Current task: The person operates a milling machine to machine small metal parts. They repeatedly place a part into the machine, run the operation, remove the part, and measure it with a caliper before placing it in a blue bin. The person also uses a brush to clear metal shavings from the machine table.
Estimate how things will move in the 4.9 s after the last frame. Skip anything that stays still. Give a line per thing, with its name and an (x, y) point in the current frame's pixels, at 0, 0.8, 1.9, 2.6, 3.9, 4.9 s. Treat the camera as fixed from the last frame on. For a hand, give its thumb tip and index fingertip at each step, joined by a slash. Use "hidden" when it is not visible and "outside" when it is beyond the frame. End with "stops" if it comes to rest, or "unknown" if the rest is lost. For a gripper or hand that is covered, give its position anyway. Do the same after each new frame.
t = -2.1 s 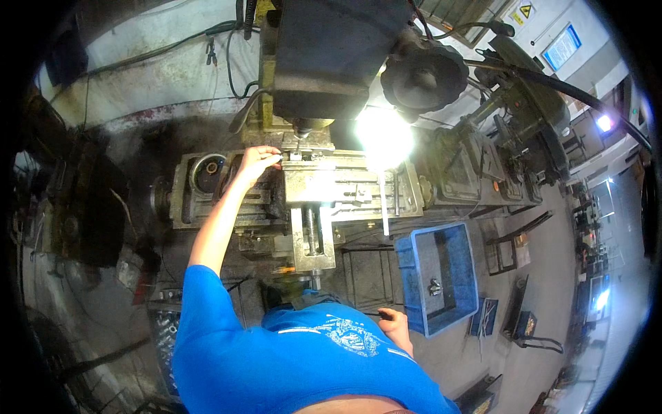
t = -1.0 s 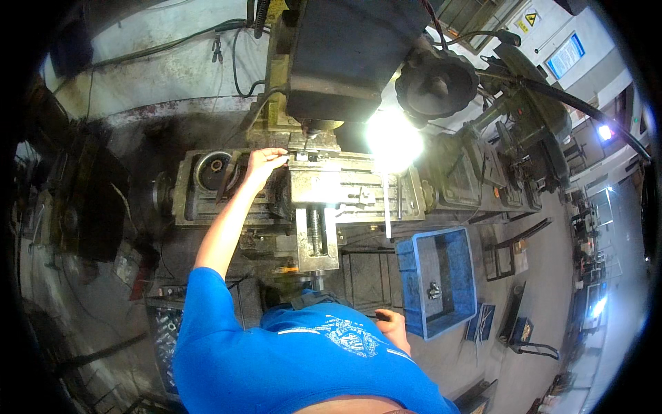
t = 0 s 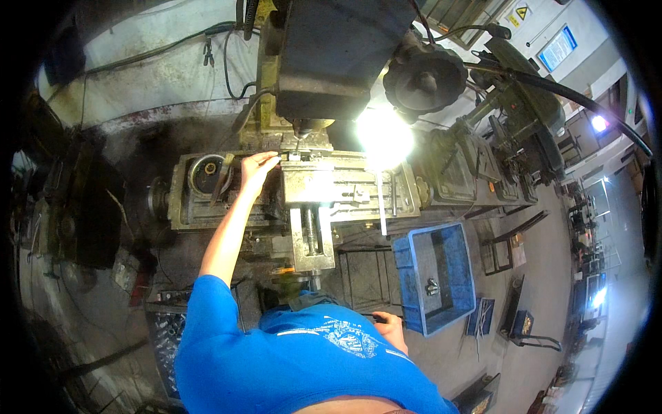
wooden-handled brush: (221, 179) (221, 179) (224, 172) (263, 160) (209, 185) (204, 183)
left hand: (277, 159)/(277, 154) (284, 158)/(284, 154) (227, 187)/(218, 178) (249, 174)/(248, 169) (203, 190)/(203, 186) (220, 197)/(217, 189)
right hand: (375, 327)/(374, 314) (374, 326)/(373, 313) (379, 312)/(376, 301) (374, 308)/(371, 298) (372, 310)/(369, 299) (408, 291)/(405, 277)

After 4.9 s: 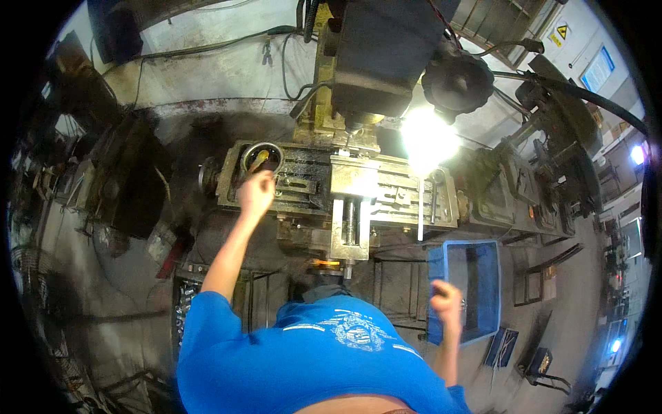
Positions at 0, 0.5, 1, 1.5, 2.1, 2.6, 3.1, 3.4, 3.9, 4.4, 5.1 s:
long black-handled feed lever: (579, 93) (579, 93) (584, 152) (502, 193) (493, 193) (485, 191) (484, 194) (481, 195) (475, 190) stops
left hand: (270, 180)/(268, 173) (332, 169)/(334, 152) (336, 168)/(339, 151) (330, 168)/(334, 151) (328, 169)/(331, 152) (297, 196)/(306, 180) (285, 295)/(284, 289) (296, 303)/(293, 291) (288, 305)/(282, 298) (291, 304)/(287, 297) (293, 302)/(288, 292)
right hand: (435, 298)/(435, 284) (592, 242)/(611, 201) (629, 256)/(643, 217) (506, 305)/(510, 271) (489, 298)/(497, 267) (479, 292)/(487, 262) (475, 292)/(483, 260) (471, 290)/(479, 260) (468, 288)/(475, 257) (464, 284)/(472, 257) (461, 278)/(469, 254)

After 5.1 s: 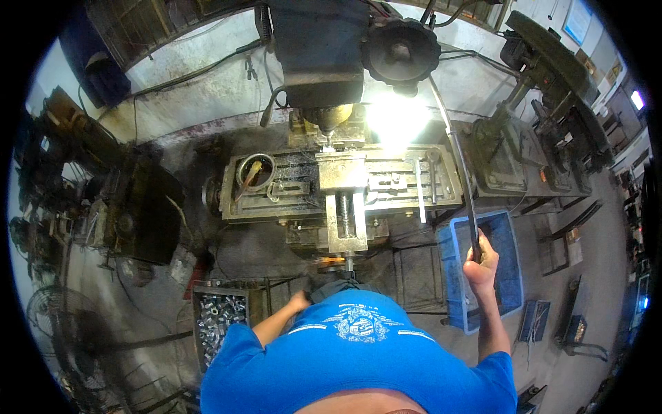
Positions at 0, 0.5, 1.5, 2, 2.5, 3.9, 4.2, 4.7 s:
long black-handled feed lever: (460, 162) (458, 162) (450, 159) (432, 155) (458, 157) (528, 12) stops
small shiny metal part: (328, 150) (328, 150) (328, 150) (328, 150) (328, 150) (326, 150) (327, 150) (300, 166)
left hand: (311, 304)/(306, 294) (309, 301)/(306, 296) (303, 302)/(306, 297) (299, 279)/(301, 274) (296, 186)/(300, 185) (321, 148)/(320, 151) (321, 149)/(323, 150) (294, 165)/(294, 166)
right hand: (464, 256)/(472, 228) (465, 256)/(469, 227) (453, 249)/(458, 222) (431, 220)/(436, 204) (472, 256)/(478, 228) (477, 305)/(481, 287) (467, 299)/(470, 281) (458, 296)/(459, 280)

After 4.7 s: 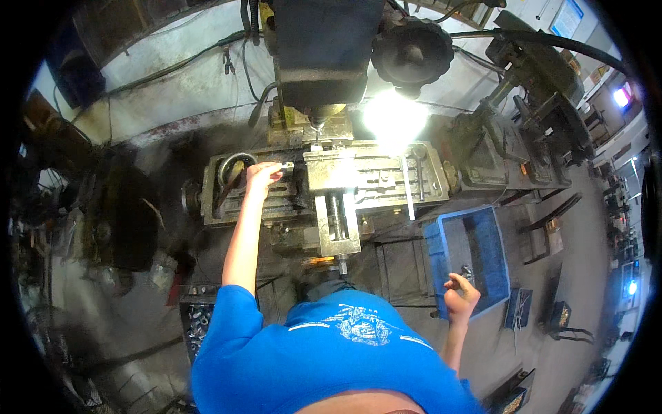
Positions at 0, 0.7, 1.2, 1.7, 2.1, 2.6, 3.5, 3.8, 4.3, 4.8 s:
small shiny metal part: (289, 166) (378, 228) (382, 246) (398, 251) hidden hidden hidden hidden hidden hidden
small shiny metal part: hidden hidden hidden hidden hidden hidden (220, 275) (330, 244) (341, 247) (297, 151)
small metal holding pin: (280, 168) (363, 233) (364, 246) (358, 240) hidden hidden hidden hidden (333, 248) (291, 155)
left hand: (279, 164)/(279, 165) (359, 235)/(362, 231) (378, 251)/(375, 245) (366, 248)/(365, 238) (220, 251)/(220, 244) (213, 322)/(206, 314) (224, 283)/(226, 278) (335, 252)/(336, 245) (333, 255)/(337, 246) (293, 154)/(292, 151)
right hand: (452, 292)/(452, 276) (369, 269)/(368, 241) (381, 282)/(376, 261) (396, 282)/(391, 263) (465, 263)/(464, 264) (461, 268)/(461, 268) (412, 266)/(402, 248) (345, 276)/(332, 263) (354, 267)/(345, 259) (409, 280)/(400, 267)

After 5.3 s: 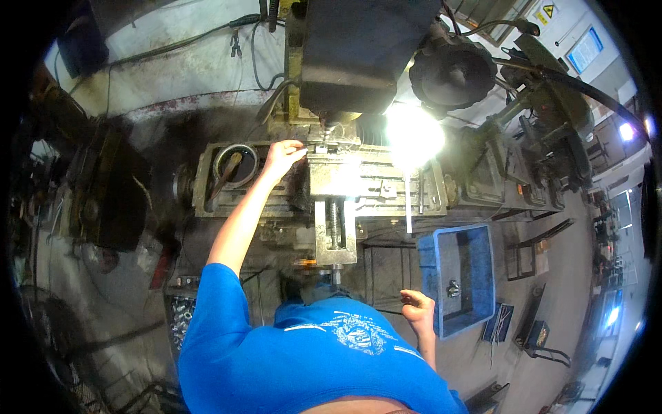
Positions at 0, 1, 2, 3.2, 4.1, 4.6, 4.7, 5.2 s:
wooden-handled brush: (227, 173) (227, 173) (229, 168) (301, 153) (233, 171) stops
left hand: (304, 150)/(303, 146) (307, 148)/(309, 146) (221, 190)/(217, 178) (289, 161)/(295, 166) (228, 182)/(233, 188) (206, 200)/(209, 198) (246, 193)/(249, 185) (313, 166)/(311, 147)
right hand: (406, 307)/(403, 293) (402, 315)/(401, 302) (399, 299)/(397, 286) (397, 306)/(395, 293) (400, 304)/(398, 291) (439, 294)/(438, 279) (477, 277)/(479, 258) (595, 266)/(614, 223)

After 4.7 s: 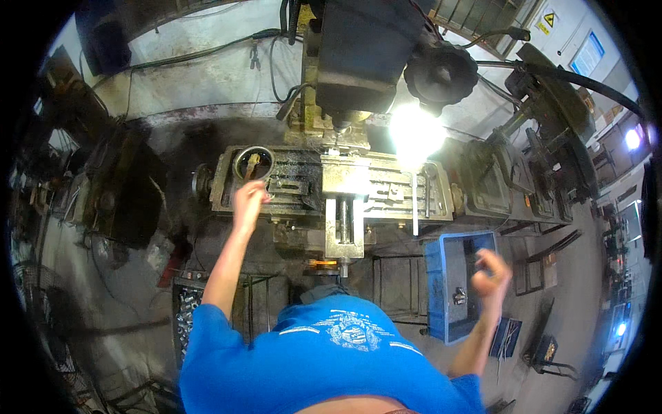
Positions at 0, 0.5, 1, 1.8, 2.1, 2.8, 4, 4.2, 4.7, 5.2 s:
long black-handled feed lever: (571, 78) (571, 78) (578, 118) (491, 184) (484, 184) (472, 186) (464, 187) (464, 185) (458, 183) (454, 180)
left hand: (261, 190)/(265, 184) (325, 169)/(324, 153) (323, 170)/(324, 151) (320, 176)/(325, 154) (320, 176)/(327, 154) (284, 275)/(291, 268) (279, 304)/(281, 301) (279, 300)/(282, 297) stops
right hand: (480, 273)/(482, 255) (594, 242)/(607, 195) unknown

